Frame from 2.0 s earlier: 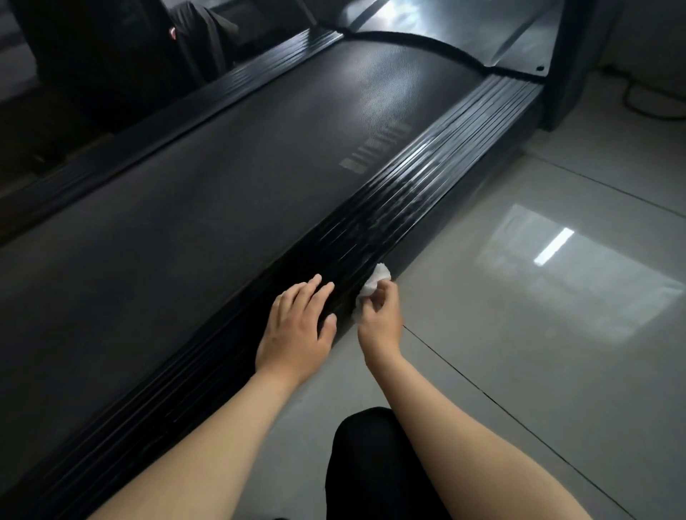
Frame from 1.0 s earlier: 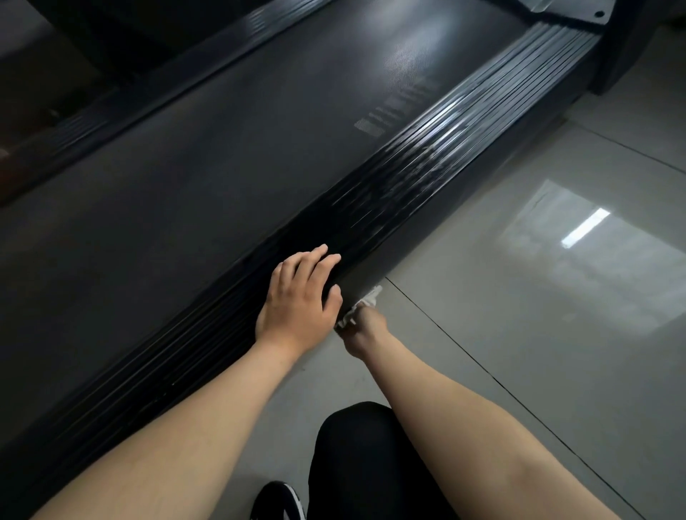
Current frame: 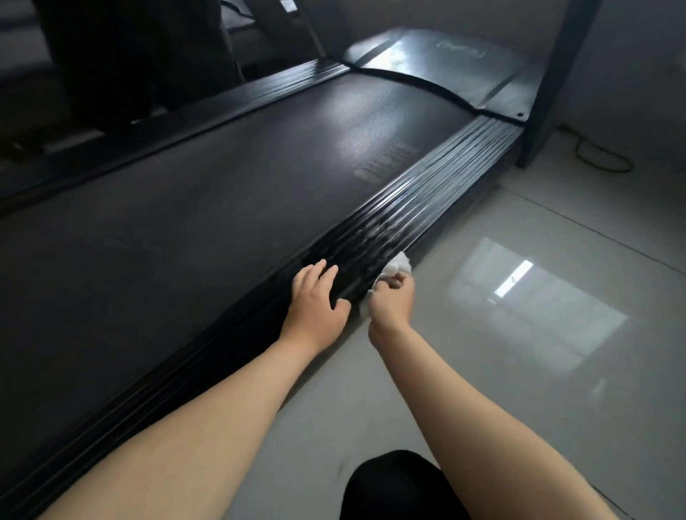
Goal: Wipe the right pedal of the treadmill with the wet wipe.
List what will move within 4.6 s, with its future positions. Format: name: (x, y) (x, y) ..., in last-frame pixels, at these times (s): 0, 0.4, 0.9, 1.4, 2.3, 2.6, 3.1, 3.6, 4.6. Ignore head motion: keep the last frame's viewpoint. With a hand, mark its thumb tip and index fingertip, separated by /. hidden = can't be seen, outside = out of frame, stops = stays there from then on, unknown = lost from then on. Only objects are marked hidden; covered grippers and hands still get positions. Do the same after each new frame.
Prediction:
white wet wipe: (393, 269) (317, 281) (298, 293) (351, 250) (255, 261) (292, 244) (273, 273) (325, 244) (325, 371)
left hand: (340, 298)/(332, 264) (296, 313)/(277, 278) (288, 324)/(276, 284) (283, 314)/(268, 276) (250, 308)/(255, 270) (249, 308)/(259, 271) (251, 304)/(262, 272) (249, 307)/(261, 273) (286, 370)/(298, 329)
right hand: (385, 283)/(382, 274) (322, 315)/(312, 294) (301, 333)/(296, 300) (335, 273)/(347, 253) (259, 299)/(255, 274) (295, 271)/(296, 251) (268, 319)/(268, 291) (311, 275)/(323, 253) (327, 367)/(309, 363)

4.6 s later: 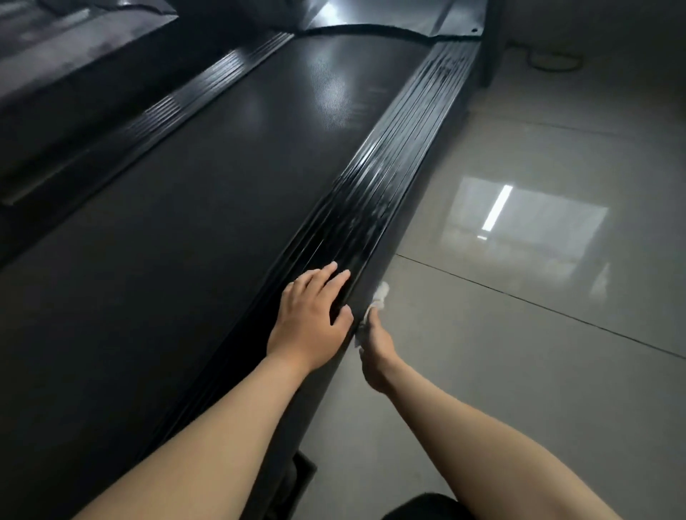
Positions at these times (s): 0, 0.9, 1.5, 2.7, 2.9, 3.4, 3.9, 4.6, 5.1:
white wet wipe: (374, 306) (385, 255) (374, 296) (284, 247) (292, 224) (278, 225) (255, 274) (291, 278) (299, 296)
left hand: (346, 302)/(344, 266) (346, 303)/(343, 267) (344, 304)/(338, 272) (255, 333)/(248, 299) (246, 330)/(240, 297) (247, 323)/(241, 289) (259, 318)/(257, 287) (264, 318)/(266, 287) (294, 317)/(299, 313)
right hand: (376, 299)/(355, 306) (371, 262)/(349, 260) (366, 294)/(346, 299) (296, 281)/(295, 252) (288, 257)/(294, 235) (286, 247)/(288, 229) (271, 313)/(259, 288) (301, 320)/(297, 286) (298, 293)/(305, 272)

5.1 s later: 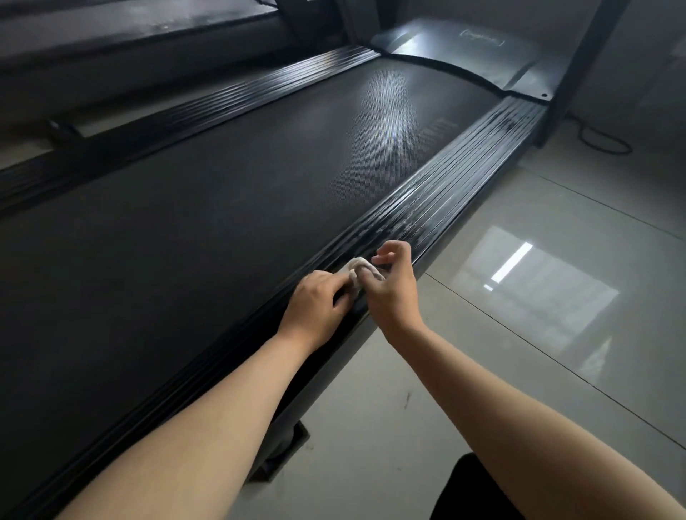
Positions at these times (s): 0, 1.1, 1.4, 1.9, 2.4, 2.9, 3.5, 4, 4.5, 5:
white wet wipe: (360, 271) (315, 249) (360, 225) (377, 238) (373, 275) (378, 333) (361, 355) (368, 328) (350, 308) (312, 315)
left hand: (351, 287)/(352, 286) (306, 296)/(286, 265) (305, 299)/(287, 268) (307, 301)/(296, 269) (345, 328)/(338, 290) (350, 338)/(348, 296) (350, 336)/(346, 295) (347, 341)/(340, 306) (332, 351)/(293, 301) (330, 348)/(289, 297)
right hand: (361, 268)/(374, 252) (320, 279)/(302, 258) (354, 250)/(342, 223) (366, 256)/(361, 237) (374, 281)/(368, 279) (376, 333)/(377, 330) (358, 356)/(362, 345) (365, 333)/(365, 331) (354, 317)/(347, 312) (317, 329)/(306, 329)

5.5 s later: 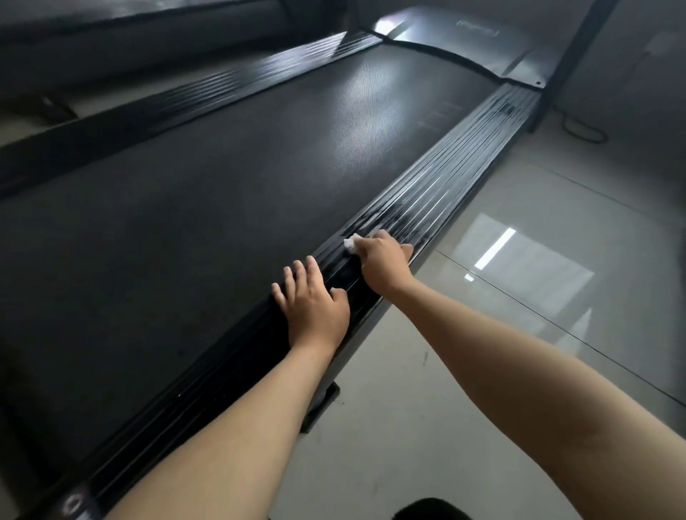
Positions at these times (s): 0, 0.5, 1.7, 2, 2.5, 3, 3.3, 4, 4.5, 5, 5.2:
white wet wipe: (353, 243) (348, 230) (353, 227) (326, 276) (339, 303) (361, 290) (380, 315) (419, 245) (357, 250) (274, 299) (315, 254)
left hand: (331, 290)/(303, 257) (313, 289)/(302, 255) (309, 281)/(298, 252) (306, 283)/(303, 251) (327, 326)/(307, 291) (339, 347)/(333, 312) (339, 356)/(335, 323) (339, 345)/(329, 306) (336, 343)/(323, 306) (242, 360)/(226, 325) (244, 363)/(225, 327)
right hand: (367, 256)/(355, 258) (360, 239)/(345, 239) (363, 235)/(347, 225) (330, 287)/(311, 278) (347, 320)/(334, 301) (364, 304)/(352, 283) (379, 314)/(381, 312) (408, 258)/(404, 243) (348, 271)/(345, 253) (287, 323)/(263, 303) (312, 277)/(301, 259)

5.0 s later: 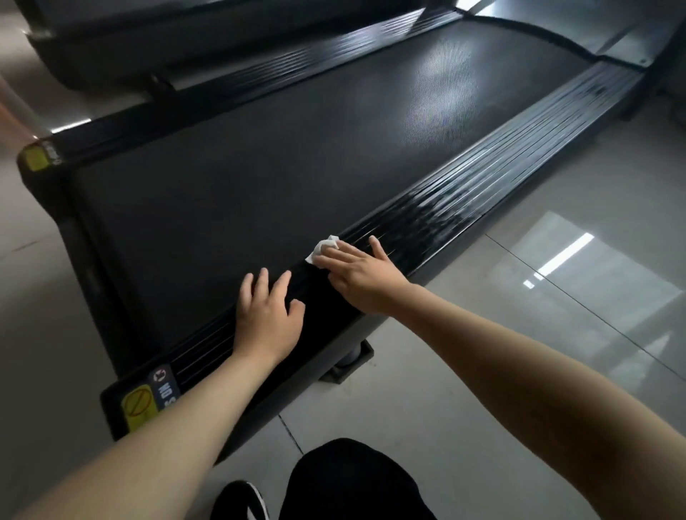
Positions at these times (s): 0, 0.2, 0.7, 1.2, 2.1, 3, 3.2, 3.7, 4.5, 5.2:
white wet wipe: (324, 250) (365, 217) (336, 248) (307, 292) (362, 240) (281, 275) (188, 340) (251, 309) (209, 374) (274, 351)
left hand: (291, 296)/(282, 267) (293, 298)/(281, 268) (282, 302)/(278, 271) (285, 303)/(282, 270) (275, 337)/(238, 304) (199, 351)/(195, 311) (166, 401)/(163, 361) (170, 392)/(165, 352) (186, 393)/(194, 354) (256, 364)/(266, 324)
right hand: (333, 271)/(314, 253) (359, 237)/(351, 221) (343, 271)/(328, 250) (314, 331)/(293, 303) (346, 263)/(353, 239) (274, 303)/(267, 282) (194, 379)/(173, 349) (248, 347)/(234, 314) (214, 426)/(196, 388) (276, 398)/(260, 368)

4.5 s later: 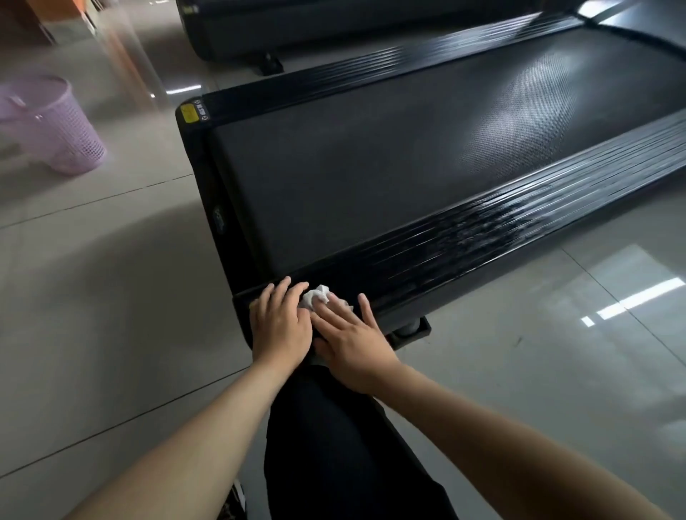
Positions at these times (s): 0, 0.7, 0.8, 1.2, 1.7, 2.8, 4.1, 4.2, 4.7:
white wet wipe: (318, 298) (370, 293) (387, 284) (422, 269) (454, 262) (389, 337) (346, 357) (351, 350) (314, 371)
left hand: (298, 308)/(302, 284) (352, 301)/(363, 272) (366, 299)/(370, 269) (383, 298)/(381, 275) (392, 303)/(393, 275) (364, 311)/(374, 284) (367, 311)/(377, 284) (366, 310)/(378, 284) (358, 319)/(377, 294)
right hand: (318, 337)/(306, 307) (367, 329)/(356, 304) (388, 316)/(376, 292) (414, 288)/(409, 272) (451, 278)/(448, 263) (390, 339)/(385, 331) (344, 358)/(342, 338) (349, 351)/(349, 337) (322, 365)/(317, 356)

